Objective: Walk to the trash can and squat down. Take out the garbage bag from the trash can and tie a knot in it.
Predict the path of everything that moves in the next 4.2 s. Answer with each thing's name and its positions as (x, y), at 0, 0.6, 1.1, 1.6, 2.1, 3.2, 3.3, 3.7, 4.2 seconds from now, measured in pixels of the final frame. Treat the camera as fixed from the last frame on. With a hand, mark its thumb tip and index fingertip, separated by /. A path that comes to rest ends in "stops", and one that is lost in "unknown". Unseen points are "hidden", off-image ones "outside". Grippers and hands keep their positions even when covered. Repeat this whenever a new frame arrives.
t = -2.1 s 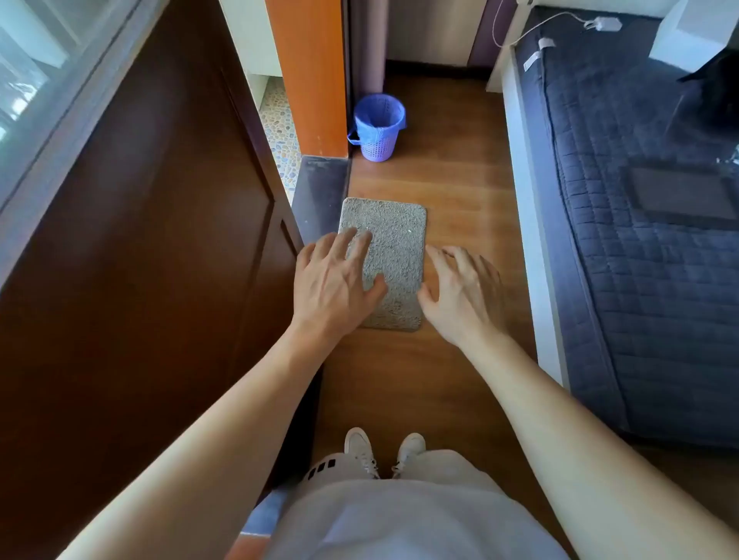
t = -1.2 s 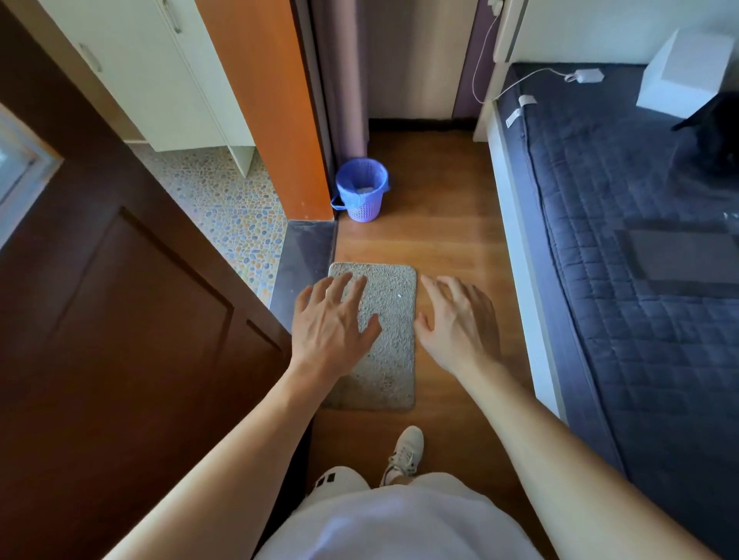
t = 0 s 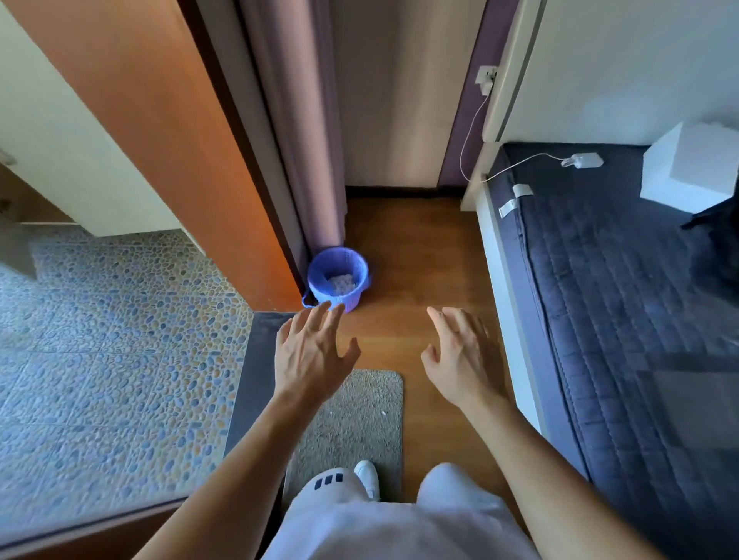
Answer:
left hand: (354, 345)/(338, 312) (394, 221)/(375, 209) (384, 196)/(364, 191) (347, 194)/(324, 199) (340, 192)/(316, 200) (350, 264)/(334, 266) (351, 270)/(335, 272) (361, 283)/(342, 280) (362, 284)/(345, 280)
right hand: (434, 351)/(434, 316) (466, 223)/(465, 204) (446, 185)/(440, 171) (396, 173)/(384, 160) (388, 173)/(375, 162) (370, 248)/(360, 238) (369, 256)/(360, 246) (366, 262)/(360, 252) (365, 254)/(363, 257)

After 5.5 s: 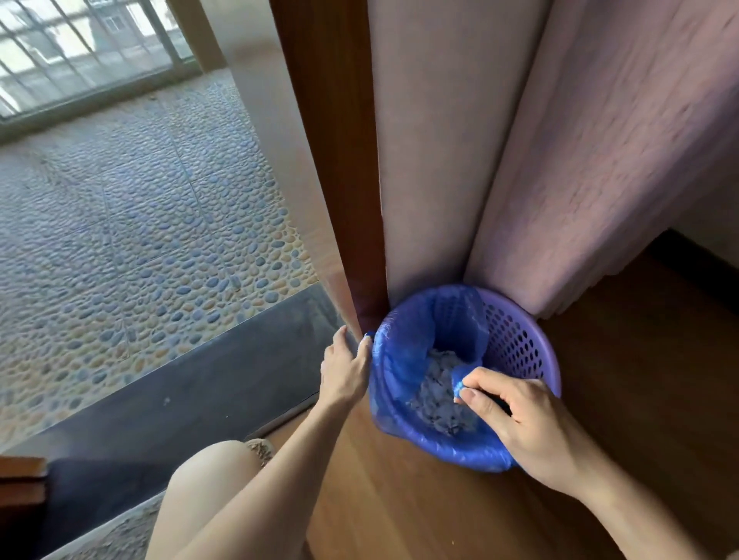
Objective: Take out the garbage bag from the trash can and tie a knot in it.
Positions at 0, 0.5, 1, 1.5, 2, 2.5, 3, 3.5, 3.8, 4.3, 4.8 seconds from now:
blue plastic garbage bag: (436, 381) (434, 381) (466, 386) (481, 364) (464, 353) (439, 378) (466, 366) (504, 370) (482, 370) (466, 366) (472, 346)
left hand: (369, 339)/(348, 331) (374, 322)/(379, 327) (419, 339)/(422, 330) (450, 298)/(437, 247) (429, 284)/(396, 210) (448, 254)/(444, 235) (436, 287)/(437, 292) (534, 345)/(520, 321) (495, 327)/(490, 323) (469, 296)/(475, 299) (428, 286)/(432, 303)
right hand: (464, 391)/(459, 405) (478, 367)/(473, 385) (520, 322)/(516, 330) (547, 306)/(552, 311) (522, 283)/(532, 208) (413, 343)/(445, 359) (504, 280)/(526, 259) (601, 217)/(591, 262) (534, 248)/(510, 246) (445, 326)/(444, 295) (512, 267)/(483, 278)

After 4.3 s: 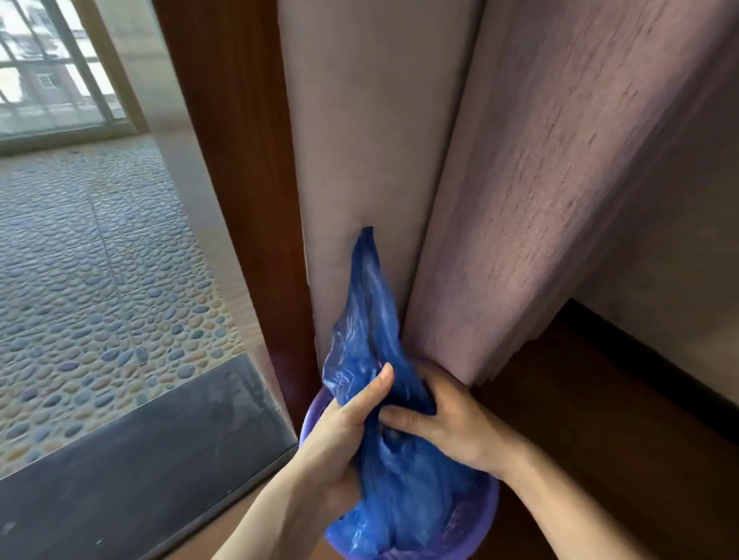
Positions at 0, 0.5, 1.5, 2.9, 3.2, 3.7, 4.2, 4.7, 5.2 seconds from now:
blue plastic garbage bag: (398, 456) (405, 431) (401, 471) (418, 490) (417, 484) (417, 484) (404, 483) (401, 479) (393, 475)
left hand: (399, 374)/(406, 375) (357, 362)/(361, 382) (385, 432)/(389, 411) (408, 467)/(427, 399) (398, 443)/(411, 359) (397, 424)/(409, 407) (387, 411)/(382, 436) (392, 412)/(390, 436) (387, 428)/(392, 406)
right hand: (375, 409)/(374, 371) (441, 341)/(413, 353) (434, 416)/(415, 405) (411, 395)/(424, 413) (404, 389)/(397, 395) (414, 420)/(401, 427) (396, 413)/(403, 421) (398, 405)/(389, 403) (401, 423)/(399, 402)

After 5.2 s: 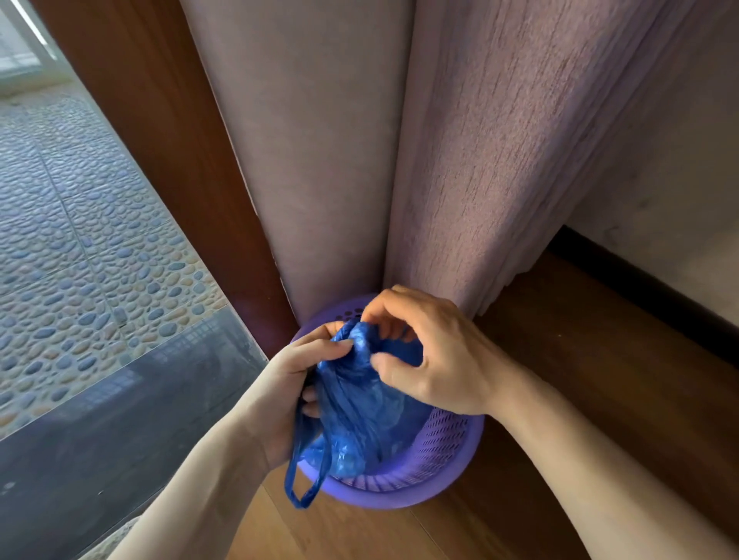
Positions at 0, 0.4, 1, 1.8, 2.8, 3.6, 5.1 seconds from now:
blue plastic garbage bag: (364, 410) (362, 405) (363, 410) (346, 401) (354, 408) (358, 396) hidden
left hand: (356, 362)/(363, 341) (358, 346)/(369, 329) (365, 369)/(352, 367) (300, 360)/(301, 379) (272, 318)/(280, 328) (243, 323)/(235, 337) unknown
right hand: (371, 356)/(369, 335) (366, 343)/(374, 348) (358, 317)/(369, 307) (437, 257)/(441, 291) (505, 294)/(504, 320) (537, 306)/(531, 321) unknown

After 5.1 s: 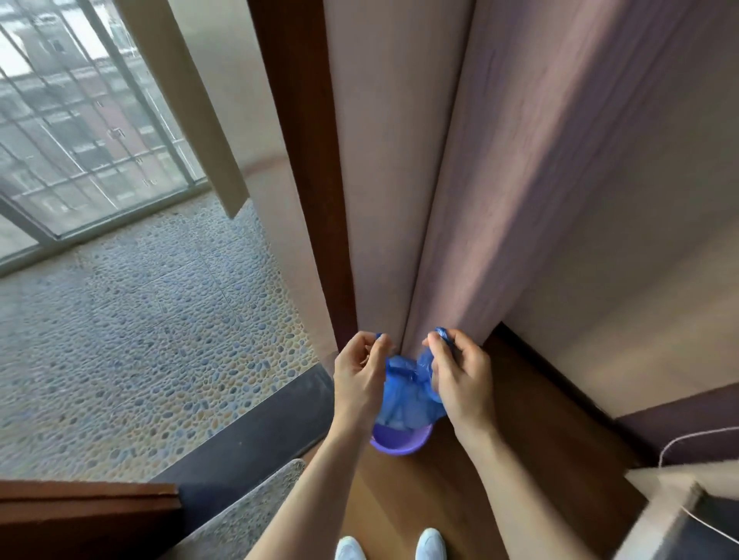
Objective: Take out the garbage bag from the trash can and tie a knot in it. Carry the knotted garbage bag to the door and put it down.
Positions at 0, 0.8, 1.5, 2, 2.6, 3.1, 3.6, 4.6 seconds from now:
blue plastic garbage bag: (406, 395) (293, 471) outside outside hidden hidden hidden hidden
left hand: (386, 340)/(388, 360) (250, 378)/(262, 396) outside unknown
right hand: (433, 337)/(427, 354) (293, 355)/(291, 383) (117, 527)/(147, 542) outside unknown

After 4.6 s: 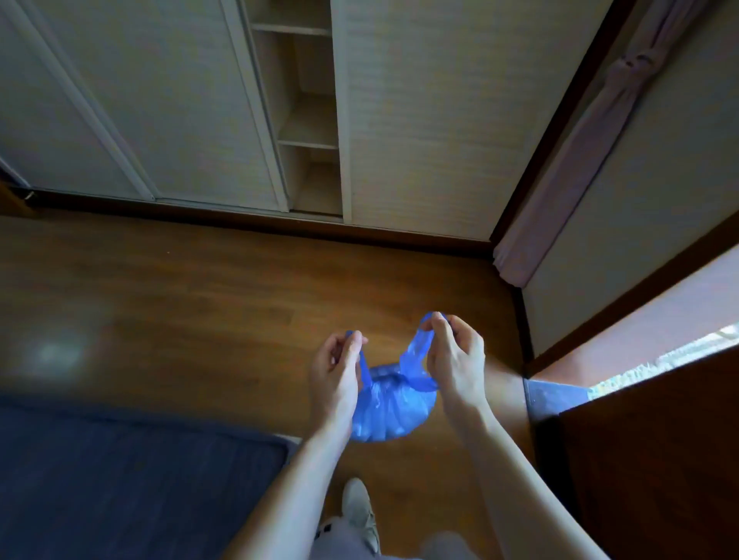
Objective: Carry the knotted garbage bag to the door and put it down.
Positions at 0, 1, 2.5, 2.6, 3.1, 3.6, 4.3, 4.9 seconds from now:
blue plastic garbage bag: (391, 401) (314, 201) outside outside outside outside outside outside
left hand: (357, 335)/(365, 347) (280, 187)/(288, 193) outside outside outside outside outside outside
right hand: (435, 315)/(425, 339) (309, 155)/(315, 162) outside outside outside outside outside outside

